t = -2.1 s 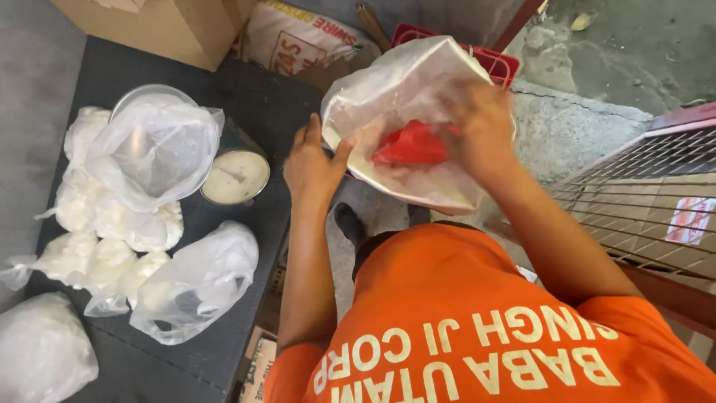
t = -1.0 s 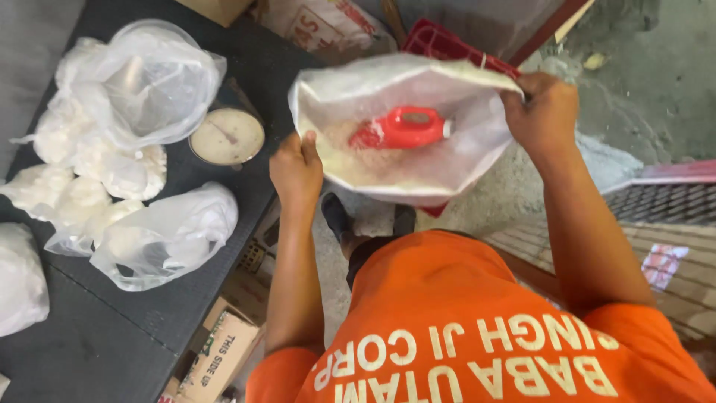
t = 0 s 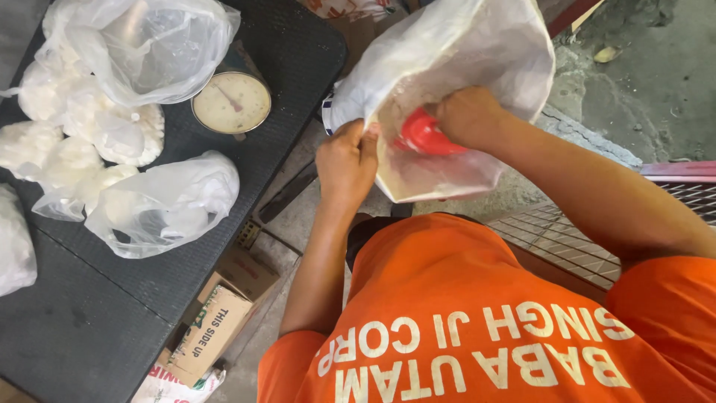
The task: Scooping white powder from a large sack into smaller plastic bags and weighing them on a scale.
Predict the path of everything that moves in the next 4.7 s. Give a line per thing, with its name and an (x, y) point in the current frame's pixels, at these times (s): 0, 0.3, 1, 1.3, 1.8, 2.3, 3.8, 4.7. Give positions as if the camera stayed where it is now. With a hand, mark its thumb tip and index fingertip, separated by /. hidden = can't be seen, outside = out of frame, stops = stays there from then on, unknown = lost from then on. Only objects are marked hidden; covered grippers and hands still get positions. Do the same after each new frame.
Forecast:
red plastic scoop: (431, 131) (440, 135) (461, 142) (446, 142) (436, 134) (440, 144) (199, 88) (139, 88)
large white woven sack: (445, 101) (446, 103) (463, 115) (459, 116) (453, 113) (445, 112) (401, 152) (401, 152)
open clear plastic bag: (151, 47) (151, 47) (151, 47) (151, 47) (151, 47) (151, 47) (152, 107) (149, 104)
left hand: (375, 127)/(367, 139) (374, 136)/(369, 143) (398, 161)/(390, 167) (401, 161)/(392, 166) (401, 161)/(393, 165) (378, 146)/(363, 151) (135, 138)/(121, 125) (132, 124)/(113, 92)
right hand: (436, 127)/(435, 114) (457, 128)/(452, 120) (475, 146)/(480, 141) (449, 159)/(464, 150) (441, 155)/(453, 147) (457, 169)/(473, 156) (253, 106)/(248, 86) (168, 92)/(157, 74)

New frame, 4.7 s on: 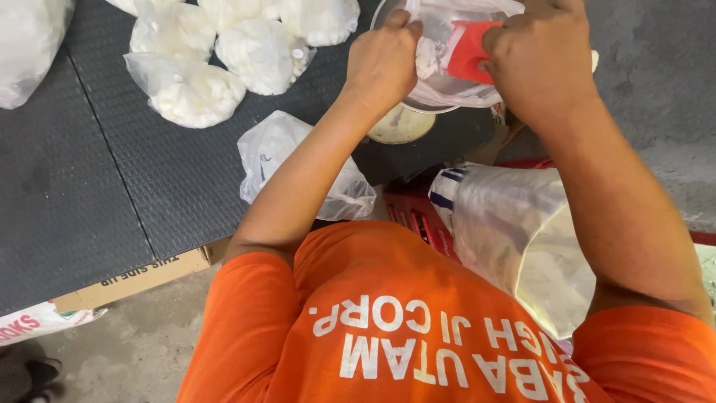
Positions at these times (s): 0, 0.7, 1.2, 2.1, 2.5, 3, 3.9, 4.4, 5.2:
red plastic scoop: (474, 52) (481, 42) (489, 48) (577, 119) (594, 152) (590, 180) (598, 193) (583, 225) (526, 213)
large white woven sack: (526, 241) (526, 241) (526, 241) (526, 241) (526, 241) (526, 241) (541, 207) (543, 196) (556, 202)
open clear plastic bag: (447, 62) (449, 64) (446, 61) (426, 28) stops
left hand: (400, 57)/(416, 28) (402, 59)/(417, 25) (397, 59)/(410, 22) (474, 120)/(485, 80) (509, 161)/(522, 125) (517, 170)/(530, 134) (504, 185)/(517, 152) (480, 183)/(514, 147) (486, 203)/(525, 174)
right hand: (488, 70)/(507, 58) (502, 76)/(521, 61) (507, 82)/(524, 67) (595, 166)/(609, 161) (609, 189)/(624, 195) (607, 217)/(624, 223) (612, 230)/(626, 239) (590, 257)/(612, 264) (527, 230)/(540, 230)

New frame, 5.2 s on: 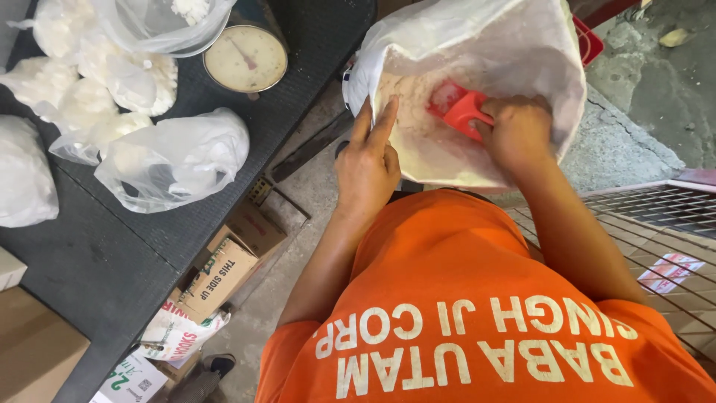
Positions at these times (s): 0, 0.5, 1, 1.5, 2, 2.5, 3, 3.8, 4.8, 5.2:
red plastic scoop: (461, 110) (441, 102) (430, 99) (428, 99) (428, 99) (432, 105) (450, 112) (423, 103) (241, 54) (239, 40)
large white woven sack: (464, 92) (463, 90) (465, 92) (464, 90) (463, 88) (461, 85) (454, 81) (449, 143) stops
open clear plastic bag: (166, 20) (166, 20) (166, 20) (166, 20) (166, 20) (166, 20) (166, 20) (166, 20) (158, 50) (160, 49)
left hand: (383, 146)/(393, 97) (389, 147)/(397, 101) (389, 149)/(398, 104) (389, 150)/(395, 108) (389, 148)/(393, 110) (379, 141)/(381, 101) (364, 136)/(362, 92) (265, 133)/(224, 96) (212, 129)/(177, 99) (223, 128)/(204, 98)
right hand: (471, 128)/(485, 119) (451, 124)/(460, 114) (437, 118)/(451, 109) (439, 114)/(448, 102) (439, 114)/(448, 103) (452, 122)/(463, 110) (478, 136)/(490, 130) (465, 133)/(478, 126) (277, 68)/(290, 46) (279, 50)/(281, 24)

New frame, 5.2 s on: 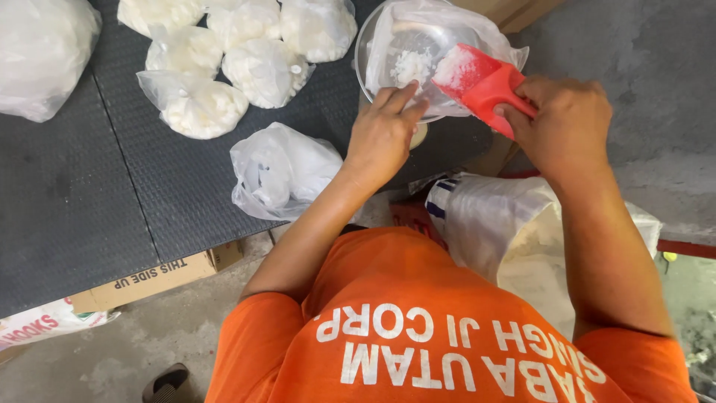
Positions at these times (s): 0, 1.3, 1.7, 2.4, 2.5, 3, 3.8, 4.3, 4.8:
red plastic scoop: (483, 90) (451, 68) (472, 63) (516, 119) (527, 122) (569, 164) (574, 220) (522, 222) (503, 222)
large white woven sack: (526, 246) (526, 246) (526, 246) (526, 246) (526, 246) (526, 246) (534, 212) (541, 204) (540, 205)
open clear plastic bag: (431, 58) (411, 56) (414, 56) (425, 50) stops
left hand: (412, 128)/(424, 103) (416, 133)/(419, 118) (411, 134)/(419, 114) (425, 139)/(437, 114) (432, 143)/(447, 116) (482, 180)/(504, 157) (485, 192)/(504, 149) (461, 196)/(496, 150) (460, 201)/(498, 159)
right hand: (504, 112)/(524, 101) (466, 95)/(472, 90) (509, 79)/(513, 80) (543, 149)/(557, 145) (554, 154)/(570, 154) (588, 201)/(602, 202) (600, 255)/(614, 255) (531, 239)/(540, 225) (515, 241)/(517, 230)

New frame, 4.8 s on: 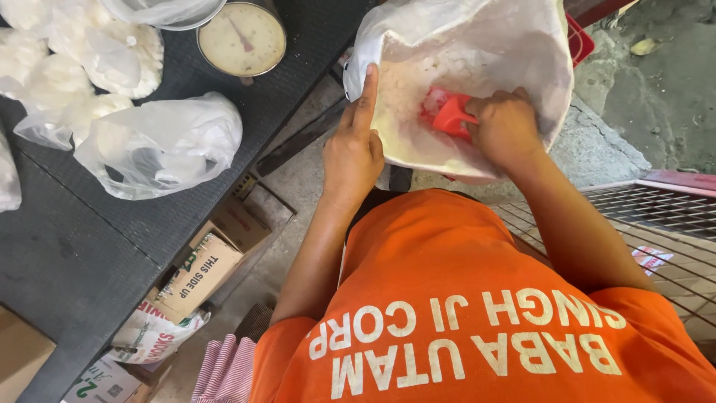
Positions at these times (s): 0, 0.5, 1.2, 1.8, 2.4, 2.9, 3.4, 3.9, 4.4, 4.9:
red plastic scoop: (450, 113) (431, 109) (436, 106) (457, 115) (459, 89) (327, 53) (226, 30) (190, 33) (129, 47) (132, 30)
large white woven sack: (461, 84) (457, 82) (459, 80) (462, 67) (443, 148) stops
open clear plastic bag: (162, 9) (162, 9) (162, 9) (162, 9) (162, 9) (162, 9) (130, 15) (155, 16) (146, 31) (140, 38)
left hand: (368, 133)/(368, 71) (369, 137)/(374, 76) (370, 138)/(374, 77) (367, 124)/(358, 65) (328, 122)/(318, 83) (229, 119)/(198, 81) (170, 111)/(106, 67) (185, 113)/(137, 72) (184, 112)/(121, 74) (188, 116)/(120, 73)
right hand: (471, 127)/(469, 113) (442, 124)/(446, 112) (454, 121)/(461, 106) (491, 137)/(503, 126) (506, 124)/(519, 115) (380, 73)/(392, 65) (272, 47)/(287, 22) (234, 43)/(223, 22) (175, 51)/(166, 47) (176, 34)/(180, 32)

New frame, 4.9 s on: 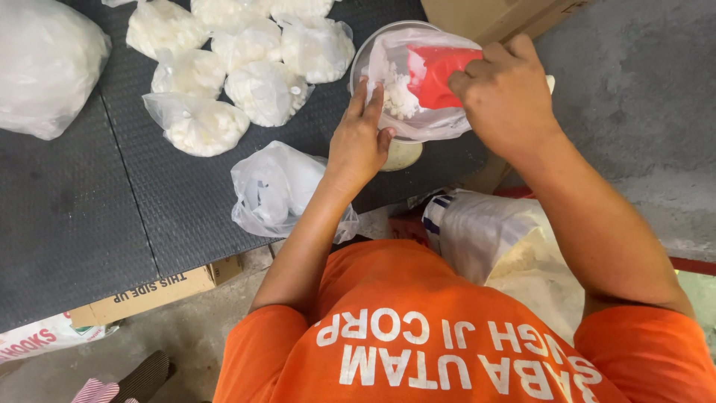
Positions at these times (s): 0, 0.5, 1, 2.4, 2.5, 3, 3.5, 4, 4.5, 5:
red plastic scoop: (443, 76) (457, 94) (461, 105) (598, 211) (601, 227) (559, 229) (518, 235) (503, 226) (501, 224) (514, 215)
large white woven sack: (520, 257) (520, 257) (520, 257) (520, 257) (538, 215) (540, 211) (538, 214) (534, 215) (532, 213) (538, 195)
open clear plastic bag: (420, 78) (426, 77) (428, 72) (430, 58) stops
left hand: (389, 134)/(378, 86) (395, 135)/(383, 85) (395, 137)/(381, 86) (499, 212)/(515, 170) (496, 213)/(512, 173) (493, 214)/(510, 172) (471, 219)/(521, 188) (473, 224)/(522, 193) (474, 225)/(518, 196) (460, 196)/(501, 160)
right hand: (469, 93)/(471, 94) (478, 107)/(487, 106) (483, 129)/(494, 124) (622, 251)/(631, 254) (629, 260)/(640, 261) (575, 254)/(588, 255) (526, 252)/(533, 244) (507, 241)/(515, 235) (507, 239)/(512, 230) (535, 239)/(542, 234)

